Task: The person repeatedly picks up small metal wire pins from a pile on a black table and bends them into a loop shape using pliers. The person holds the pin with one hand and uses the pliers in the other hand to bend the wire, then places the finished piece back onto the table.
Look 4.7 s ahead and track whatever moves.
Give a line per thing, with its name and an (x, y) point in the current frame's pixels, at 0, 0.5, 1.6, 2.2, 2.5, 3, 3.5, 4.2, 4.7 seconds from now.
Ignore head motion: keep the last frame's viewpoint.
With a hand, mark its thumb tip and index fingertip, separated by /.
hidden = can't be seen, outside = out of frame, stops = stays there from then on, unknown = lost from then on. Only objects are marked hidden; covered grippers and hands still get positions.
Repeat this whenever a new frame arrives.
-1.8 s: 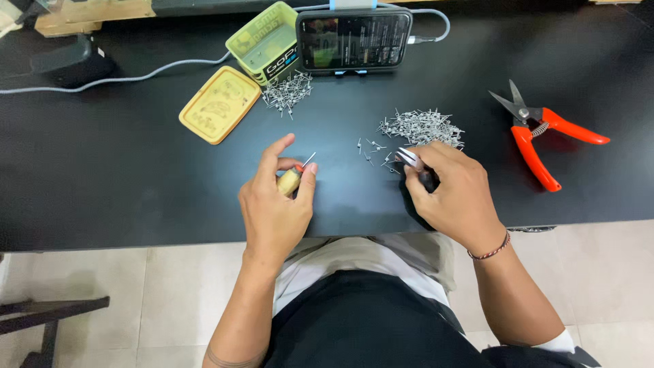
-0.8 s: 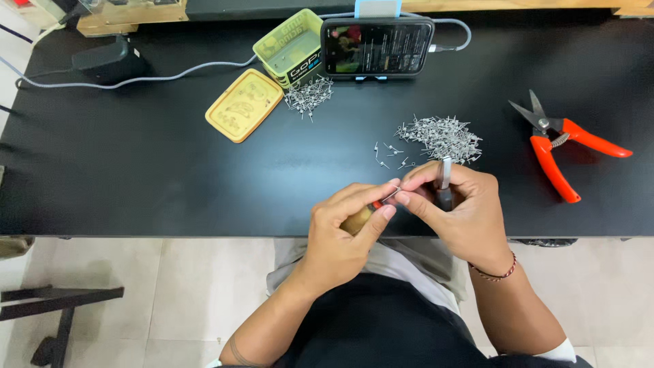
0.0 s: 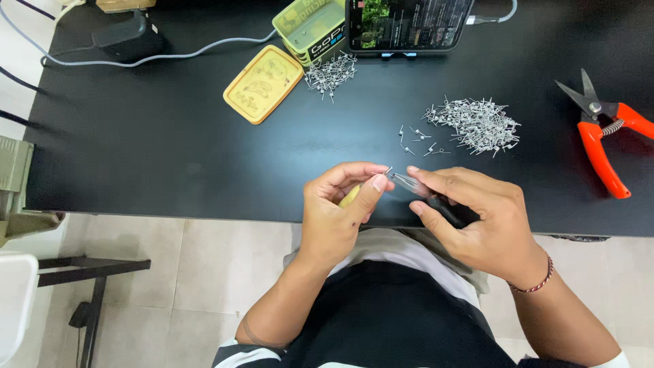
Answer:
wooden-handled awl: (355, 193) (357, 193) (358, 191) (363, 184) (366, 180) (373, 185) (372, 186) (363, 196) (361, 195)
black-handled pliers: (433, 197) (429, 201) (431, 196) (431, 197) (433, 196) (438, 195) (436, 194) (439, 196) (449, 198)
left hand: (384, 179)/(384, 170) (380, 176)/(378, 179) (383, 184)/(389, 168) (379, 169)/(383, 159) (379, 167)/(384, 156) (388, 175)/(390, 166) (389, 177)/(391, 168) (395, 187)/(392, 165) (388, 180)/(396, 173)
right hand: (415, 200)/(412, 183) (415, 205)/(407, 187) (411, 200)/(409, 171) (416, 205)/(412, 176) (417, 206)/(415, 175) (425, 204)/(423, 182) (422, 203)/(418, 181) (425, 205)/(416, 179) (434, 209)/(426, 178)

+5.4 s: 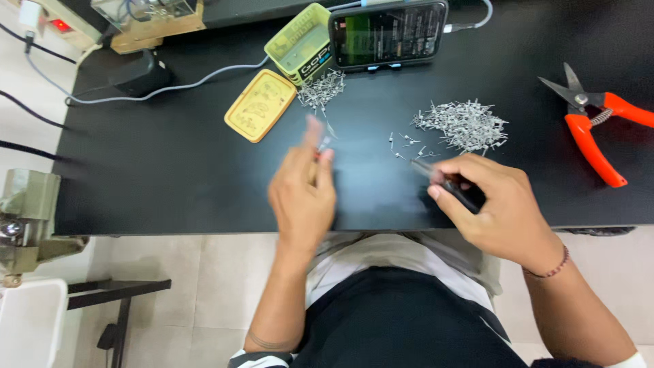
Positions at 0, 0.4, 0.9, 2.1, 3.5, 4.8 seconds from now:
wooden-handled awl: (315, 160) (326, 180) (363, 212) (342, 204) (337, 198) (350, 187)
black-handled pliers: (445, 182) (410, 163) (458, 175) (416, 199) (418, 198) (418, 193)
small metal wire pin: (399, 155) (401, 165) (406, 179) (373, 183) (366, 171) (375, 168)
left hand: (325, 155)/(314, 119) (346, 174)/(321, 134) (397, 206)/(397, 180) (365, 190)/(371, 183) (358, 184)/(367, 169) (367, 177)/(368, 163)
right hand: (435, 188)/(433, 180) (400, 166)/(402, 157) (411, 182)/(419, 177) (399, 208)/(393, 179) (401, 204)/(396, 176) (406, 204)/(401, 177)

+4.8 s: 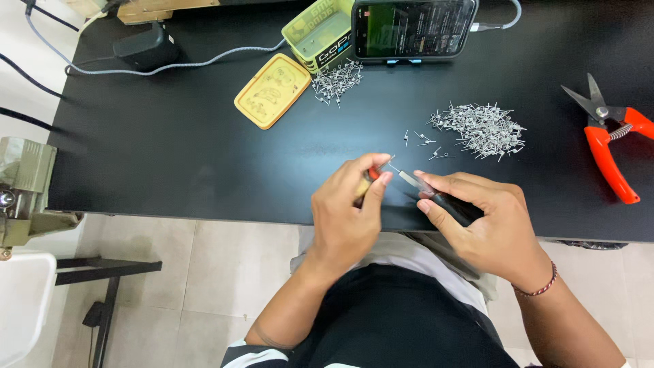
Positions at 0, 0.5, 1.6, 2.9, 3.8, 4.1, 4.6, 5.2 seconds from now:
wooden-handled awl: (366, 183) (373, 184) (367, 196) (328, 166) (389, 202) (359, 190) (357, 195) (351, 192)
black-handled pliers: (434, 194) (437, 195) (442, 197) (419, 140) (478, 184) (443, 195) (434, 196) (436, 201)
small metal wire pin: (406, 137) (406, 137) (406, 137) hidden (430, 178) (390, 170) (393, 175) (385, 175)
left hand: (385, 174)/(387, 159) (389, 178)/(391, 168) (395, 182)/(400, 166) (347, 154)/(329, 122) (424, 193)/(429, 174) (386, 175)/(381, 153) (384, 181)/(389, 173) (376, 178)/(381, 182)
right hand: (421, 204)/(418, 177) (424, 202)/(421, 183) (427, 202)/(421, 180) (407, 145)/(417, 132) (428, 189)/(435, 176) (431, 207)/(422, 172) (414, 203)/(411, 175) (419, 210)/(414, 178)

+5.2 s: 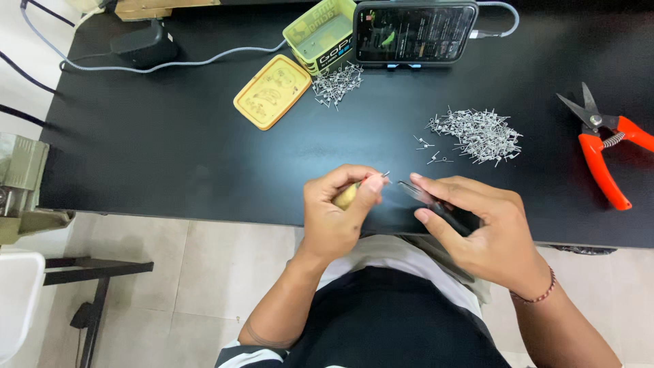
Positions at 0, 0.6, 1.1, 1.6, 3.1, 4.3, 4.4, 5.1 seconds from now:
wooden-handled awl: (350, 193) (355, 192) (360, 184) (364, 180) (371, 213) (355, 189) (335, 174) (344, 184)
black-handled pliers: (435, 203) (429, 196) (427, 193) (429, 195) (438, 202) (459, 199) (471, 189) (471, 168)
small metal wire pin: (385, 177) (382, 169) (388, 165) (389, 164) (398, 179) (392, 169) (370, 136) hidden
small metal wire pin: (443, 159) (443, 159) (443, 159) (443, 159) (443, 159) (443, 159) (443, 159) (429, 171)
left hand: (376, 179)/(381, 183) (382, 185)/(384, 165) (379, 172)/(383, 155) (374, 167)/(381, 156) (382, 185)/(394, 181) (385, 173)/(390, 169) (358, 158)/(348, 177) (372, 179)/(371, 147)
right hand: (418, 212)/(414, 180) (410, 202)/(409, 173) (413, 203)/(411, 175) (416, 205)/(412, 177) (421, 209)/(414, 184) (445, 206)/(439, 179) (458, 193)/(459, 183) (448, 163)/(442, 157)

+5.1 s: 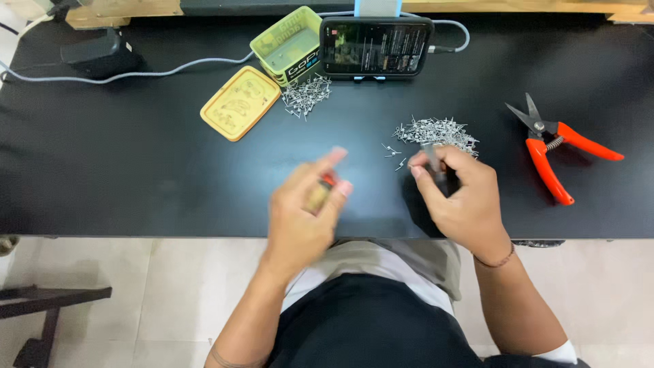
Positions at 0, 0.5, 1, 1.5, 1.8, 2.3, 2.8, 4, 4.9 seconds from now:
wooden-handled awl: (320, 192) (357, 209) (329, 203) (331, 204) (330, 201) (326, 200) (331, 199) (343, 216) (344, 195)
black-handled pliers: (438, 172) (433, 188) (405, 201) (403, 204) (402, 208) (408, 203) (401, 201) (409, 201) (414, 200)
small metal wire pin: (401, 176) (391, 185) (360, 182) (365, 185) (366, 185) (359, 183) (358, 176) (370, 179) (379, 177)
left hand: (348, 186)/(345, 154) (390, 199)/(394, 179) (354, 188)/(359, 180) (357, 189)/(362, 182) (358, 187)/(363, 199) (351, 184)/(344, 169) (357, 189)/(360, 173) (357, 189)/(368, 179) (369, 183)/(376, 179)
right hand: (417, 168)/(412, 162) (396, 191)/(396, 182) (388, 211)/(385, 178) (386, 212)/(383, 183) (386, 215)/(381, 185) (393, 212)/(388, 182) (384, 205)/(382, 178) (396, 209)/(393, 186) (401, 207)/(401, 186)

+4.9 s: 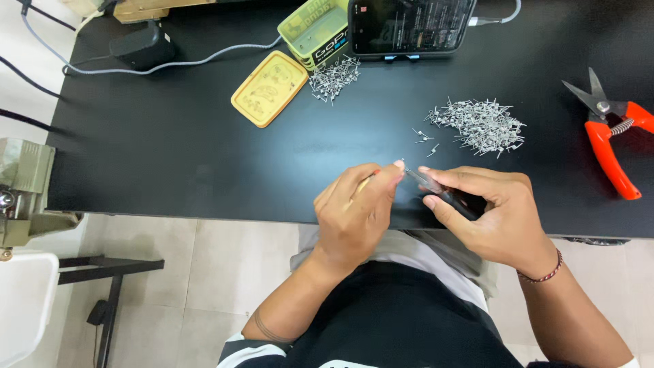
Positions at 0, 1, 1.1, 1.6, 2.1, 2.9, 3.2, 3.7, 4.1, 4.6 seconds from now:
wooden-handled awl: (364, 185) (366, 193) (359, 193) (321, 159) (373, 202) (369, 199) (347, 190) (351, 195) (353, 191) (345, 189)
black-handled pliers: (441, 191) (443, 198) (449, 199) (483, 162) (471, 171) (462, 191) (431, 192) (428, 197) (429, 197) (431, 192)
small metal wire pin: (433, 150) (433, 150) (433, 150) (433, 150) (423, 161) (408, 177) (380, 168) (390, 175) (390, 173) (377, 164)
left hand: (391, 172)/(398, 168) (392, 177)/(399, 173) (387, 177)/(392, 172) (338, 143)/(296, 93) (399, 199)/(407, 167) (400, 187)/(408, 170) (374, 175)/(377, 164) (377, 179)/(388, 180) (380, 177)/(379, 185) (368, 172)/(380, 159)
right hand: (427, 199)/(427, 177) (429, 207)/(424, 182) (435, 208)/(428, 181) (466, 154)/(479, 169) (440, 163)/(442, 168) (422, 200)/(439, 175) (417, 200)/(408, 172) (411, 204)/(408, 175) (416, 206)/(411, 177) (414, 200)/(410, 172)

